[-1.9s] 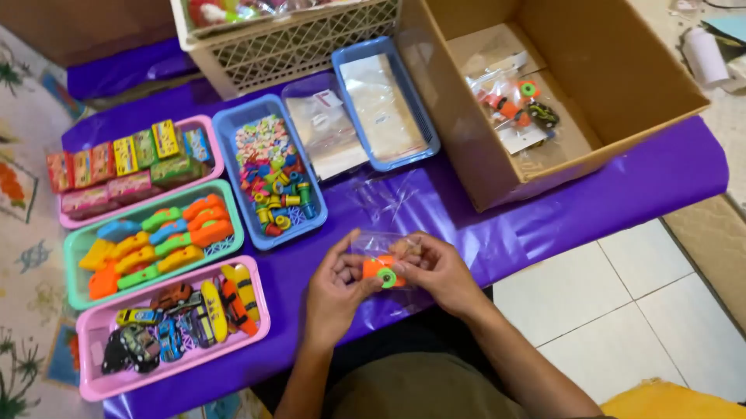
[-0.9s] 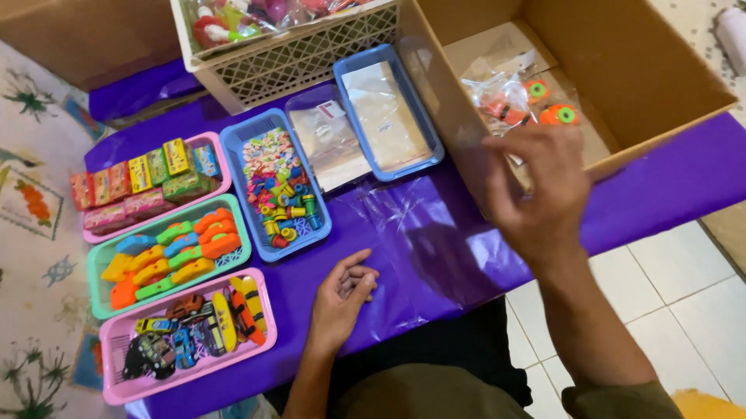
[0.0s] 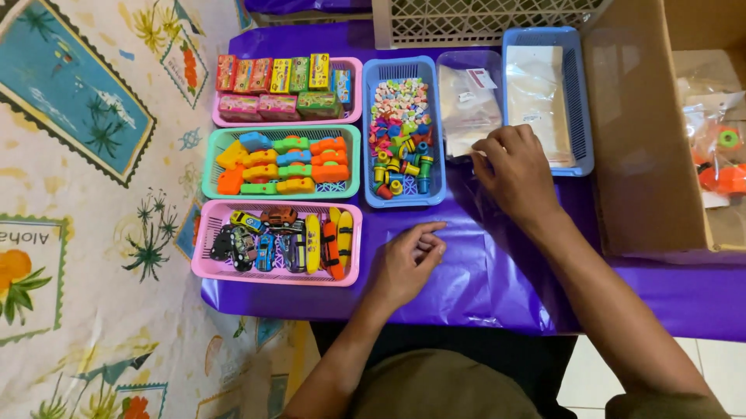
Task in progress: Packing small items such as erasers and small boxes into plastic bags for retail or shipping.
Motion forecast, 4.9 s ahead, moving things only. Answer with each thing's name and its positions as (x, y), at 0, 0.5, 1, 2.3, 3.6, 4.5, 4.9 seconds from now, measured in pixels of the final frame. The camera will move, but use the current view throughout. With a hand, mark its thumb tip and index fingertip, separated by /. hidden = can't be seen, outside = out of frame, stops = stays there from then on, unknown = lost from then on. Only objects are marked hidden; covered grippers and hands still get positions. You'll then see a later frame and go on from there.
clear plastic bag with white header: (537, 102) (537, 102) (536, 104) (553, 112) (482, 261) (477, 260) (462, 260)
left hand: (441, 249)/(444, 225) (442, 248)/(448, 227) (444, 251)/(451, 228) (446, 253)/(450, 231) (439, 269)/(437, 243) (438, 265)/(438, 241) (432, 282)/(420, 241)
right hand: (474, 153)/(476, 146) (564, 164)/(548, 161) (540, 160)/(539, 149) (601, 137)/(603, 137) (567, 230)/(567, 212) (513, 264)/(515, 244) (475, 277)/(472, 266)

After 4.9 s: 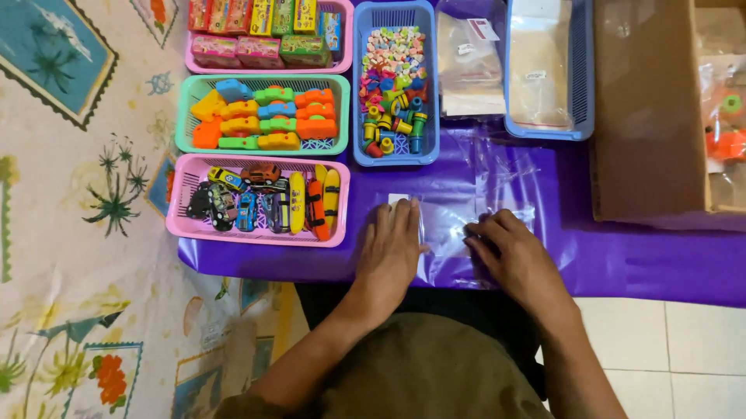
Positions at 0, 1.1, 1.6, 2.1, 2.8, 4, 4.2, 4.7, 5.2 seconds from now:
clear plastic bag with white header: (457, 225) (451, 202) stops
small yellow printed box: (305, 15) (305, 15) (313, 13) (309, 22) (330, 52) (444, 218) (440, 219) (445, 229) (449, 240)
left hand: (426, 247)/(415, 205) (365, 207)/(351, 176) (344, 205)/(338, 185) (348, 202)/(343, 183) (351, 207)/(347, 185) (467, 256)/(425, 178) (463, 255)/(423, 181) (451, 256)/(433, 212) (437, 236)/(459, 227)
right hand: (469, 242)/(467, 231) (363, 110)/(363, 103) (326, 20)/outside (316, 18)/(290, 7) (331, 60)/(330, 32) (467, 208)/(456, 184) (474, 209)/(447, 199) (474, 238)/(460, 209) (467, 251)/(465, 210)

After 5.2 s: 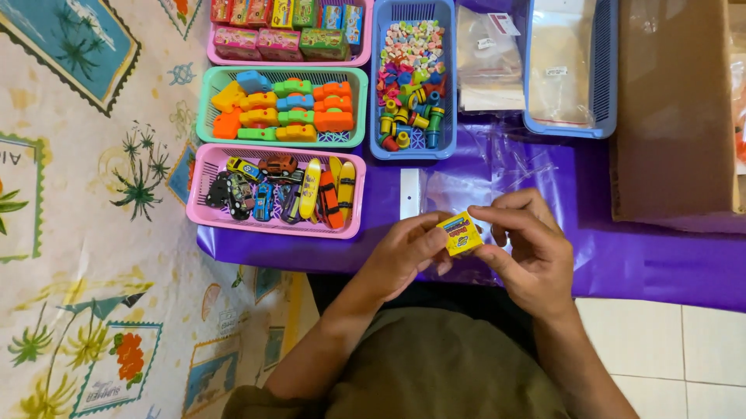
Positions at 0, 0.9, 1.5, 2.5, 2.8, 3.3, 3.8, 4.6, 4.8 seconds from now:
small yellow printed box: (459, 235) (473, 239) (482, 236) (456, 233) (460, 241) (465, 242) (466, 236) (456, 231) (461, 231)
left hand: (448, 230)/(470, 223) (466, 248)/(466, 220) (475, 256)/(468, 206) (466, 259)/(452, 201) (468, 266)/(455, 209) (472, 257)/(470, 223) (458, 252)/(456, 213) (447, 217)/(456, 186) (454, 210)/(468, 192)
right hand: (478, 245)/(477, 205) (474, 268)/(489, 228) (519, 255)/(517, 215) (481, 250)/(476, 209) (471, 264)/(481, 221) (482, 265)/(494, 225) (487, 252)/(498, 219) (438, 269)/(473, 249) (454, 272)/(504, 224)

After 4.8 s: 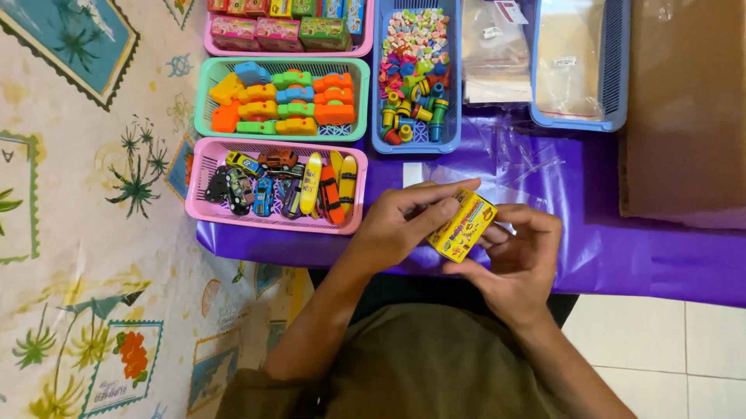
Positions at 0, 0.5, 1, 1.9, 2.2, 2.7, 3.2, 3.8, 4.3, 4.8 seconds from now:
clear plastic bag with white header: (478, 186) (478, 186) (478, 186) (481, 196) (481, 199) (479, 201) (482, 201) (490, 195) (506, 188) (513, 198)
small yellow printed box: (463, 226) (474, 223) (474, 222) (564, 215) (567, 224) (560, 253) (557, 272) (542, 230) (534, 218) (543, 208)
left hand: (456, 205)/(471, 185) (452, 224)/(465, 200) (456, 216)/(470, 192) (527, 236)/(527, 220) (522, 238)/(517, 229) (511, 240)/(522, 219) (517, 231)/(512, 226) (517, 220)/(513, 215) (522, 223)/(521, 218) (530, 221)/(525, 217)
right hand: (456, 267)/(508, 218) (462, 241)/(512, 217) (465, 238)/(512, 219) (556, 227)/(578, 203) (562, 237)/(577, 215) (555, 263)/(550, 221) (550, 269)/(526, 249) (542, 246)/(547, 218) (525, 229)/(548, 207) (538, 222)/(581, 196)

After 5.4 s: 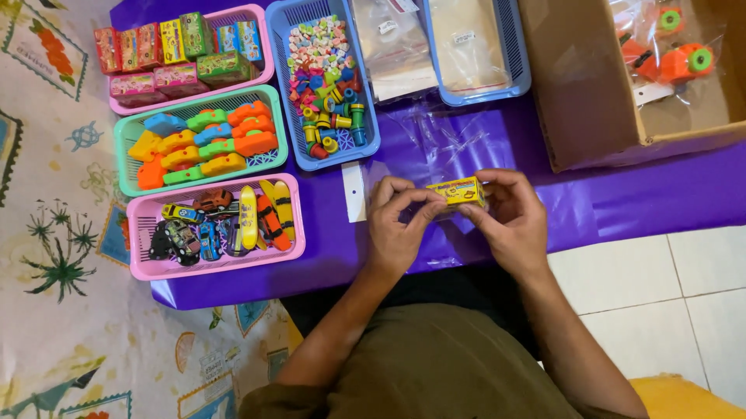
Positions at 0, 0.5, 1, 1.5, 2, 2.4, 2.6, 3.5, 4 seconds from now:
clear plastic bag with white header: (414, 192) (413, 199) (417, 223) (428, 216) (429, 215) (431, 209) (427, 206) (434, 198) (438, 195)
small yellow printed box: (455, 193) (446, 195) (442, 207) (429, 204) (441, 211) (440, 196) (431, 200) (431, 205) (436, 205)
left hand: (443, 201)/(438, 197) (436, 198)/(432, 192) (434, 232)/(430, 172) (435, 236)/(427, 194) (438, 237)/(427, 186) (410, 198)/(408, 189) (406, 187)/(408, 182) (451, 237)/(439, 181) (448, 235)/(430, 186)
right hand: (459, 206)/(480, 172) (434, 214)/(454, 168) (457, 220)/(449, 179) (462, 194)/(468, 177) (459, 177)/(466, 180) (470, 173)/(475, 163) (474, 174)/(471, 147) (434, 210)/(433, 205) (457, 191)/(463, 179)

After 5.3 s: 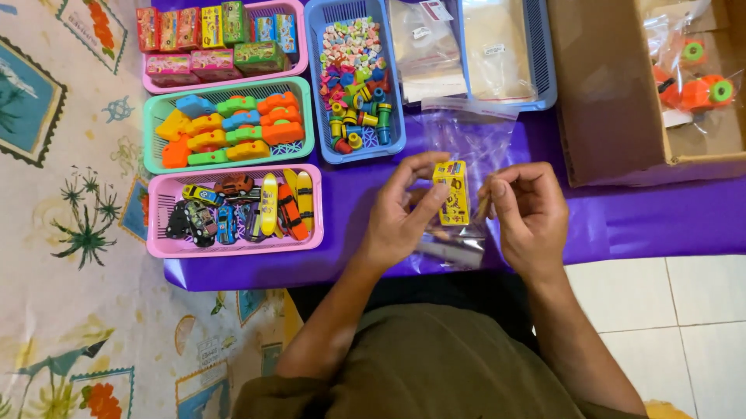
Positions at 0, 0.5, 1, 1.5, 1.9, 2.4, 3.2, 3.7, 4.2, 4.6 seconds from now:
clear plastic bag with white header: (460, 180) (450, 179) (457, 186) (451, 185) (447, 183) (448, 185) (440, 194) (438, 196) (436, 196) (435, 191)
small yellow printed box: (451, 192) (442, 195) (448, 187) (439, 200) (442, 200) (442, 204) (422, 209) (420, 218) stops
left hand: (450, 193)/(448, 154) (452, 205)/(444, 168) (459, 234)/(447, 178) (428, 191)/(429, 162) (434, 199)/(432, 171) (427, 190)/(422, 169) (409, 187)/(409, 187) (402, 187)/(407, 189) (395, 187)/(400, 188) (392, 183)/(401, 185)
right hand: (500, 180)/(503, 179) (484, 193)/(490, 181) (468, 202)/(478, 201) (460, 214)/(466, 207) (449, 220)/(464, 184) (468, 190)/(466, 171) (476, 205)/(481, 191) (496, 196)/(480, 181) (482, 184)/(483, 177) (473, 185)/(471, 173)

